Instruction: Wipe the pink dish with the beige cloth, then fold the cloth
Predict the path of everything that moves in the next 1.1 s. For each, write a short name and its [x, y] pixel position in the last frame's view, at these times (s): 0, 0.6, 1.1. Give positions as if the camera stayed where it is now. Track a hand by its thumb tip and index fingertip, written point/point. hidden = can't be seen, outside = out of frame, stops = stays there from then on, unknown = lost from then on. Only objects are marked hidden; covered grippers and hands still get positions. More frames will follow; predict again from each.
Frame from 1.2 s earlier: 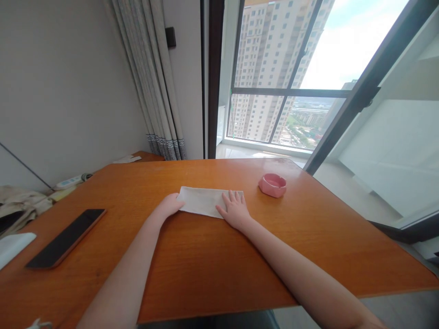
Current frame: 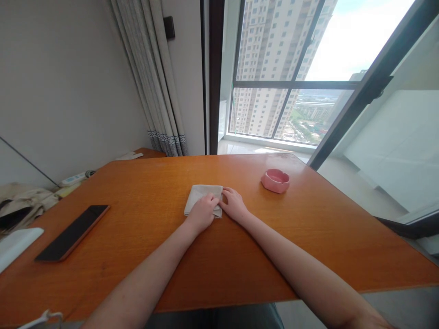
beige cloth: [204, 198] [211, 201] [296, 218]
left hand: [216, 208]/[220, 206] [206, 199]/[205, 191] [208, 204]/[204, 192]
right hand: [220, 199]/[220, 192] [212, 210]/[214, 206] [310, 227]/[291, 208]

